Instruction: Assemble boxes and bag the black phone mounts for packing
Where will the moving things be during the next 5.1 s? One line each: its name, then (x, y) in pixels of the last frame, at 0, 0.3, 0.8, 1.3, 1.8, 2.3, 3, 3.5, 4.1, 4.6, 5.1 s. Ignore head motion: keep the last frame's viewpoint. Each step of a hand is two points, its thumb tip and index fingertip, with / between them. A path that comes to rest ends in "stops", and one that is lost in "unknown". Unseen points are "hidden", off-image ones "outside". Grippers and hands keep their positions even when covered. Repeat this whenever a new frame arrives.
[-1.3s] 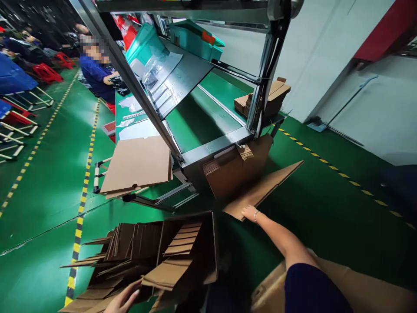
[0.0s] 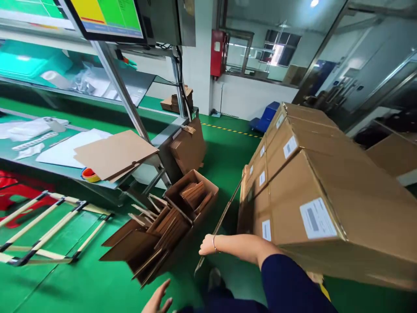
brown cardboard box: (220, 224) (173, 305) hidden hidden hidden outside outside outside outside outside outside
right hand: (206, 254)/(206, 254) outside unknown

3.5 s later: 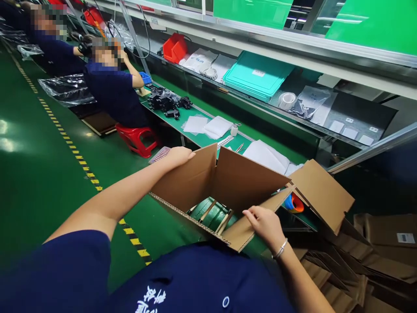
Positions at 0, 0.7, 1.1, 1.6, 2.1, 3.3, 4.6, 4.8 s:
blue and orange tape dispenser: (293, 203) (293, 203) (293, 203) (293, 203) (293, 203) (293, 203) (223, 183) (223, 182)
left hand: (196, 153)/(188, 158) (187, 166)/(190, 163) unknown
right hand: (245, 209)/(249, 214) (266, 192)/(262, 174) (254, 179)/(256, 162) (225, 192)/(228, 180) (238, 176)/(234, 171) (260, 185)/(262, 183) (223, 190)/(221, 176) (223, 190)/(222, 176)

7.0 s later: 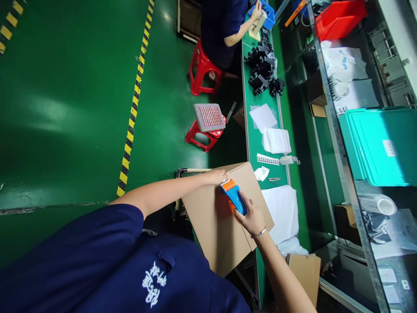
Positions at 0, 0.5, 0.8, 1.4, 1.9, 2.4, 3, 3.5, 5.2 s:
brown cardboard box: (225, 216) (232, 220) (235, 222) (245, 232) (230, 211) (222, 206) (222, 206) (216, 201) (228, 244)
blue and orange tape dispenser: (233, 197) (261, 254) (264, 268) (276, 308) (246, 253) (254, 290) (261, 312) (252, 308) outside
left hand: (229, 174)/(227, 177) (228, 176)/(225, 175) (239, 186)/(238, 181) (258, 257)/(265, 248) (246, 248)/(246, 241) (253, 263)/(253, 256) (273, 268)/(268, 266) (273, 224)/(272, 218) outside
right hand: (236, 209)/(239, 192) (258, 260)/(260, 238) (262, 277)/(263, 254) outside/(274, 294) (242, 259)/(242, 243) (246, 294)/(254, 282) outside (242, 309)/(253, 305) outside

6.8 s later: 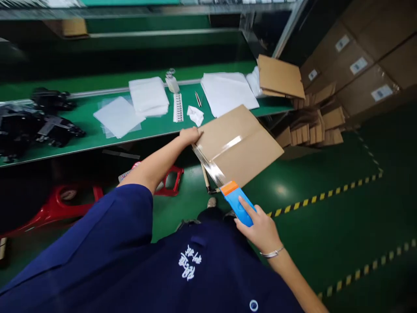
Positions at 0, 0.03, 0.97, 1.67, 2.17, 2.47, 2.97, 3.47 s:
brown cardboard box: (236, 148) (236, 148) (233, 154) (241, 152) (239, 155) (250, 146) (248, 148) (257, 142)
blue and orange tape dispenser: (238, 203) (243, 211) (252, 208) (281, 104) stops
left hand: (203, 135)/(200, 132) (203, 136)/(199, 133) (206, 135)/(203, 136) (246, 153)/(247, 143) (240, 113)/(235, 110) (247, 110)/(240, 110) (245, 111)/(242, 110) (250, 120)/(244, 113)
right hand: (241, 222)/(242, 201) (246, 230)/(246, 208) (251, 208)/(252, 202) (281, 103)/(279, 104) (293, 157)/(284, 158) (284, 156)/(278, 154) (280, 150)/(274, 152) (280, 128)/(268, 124)

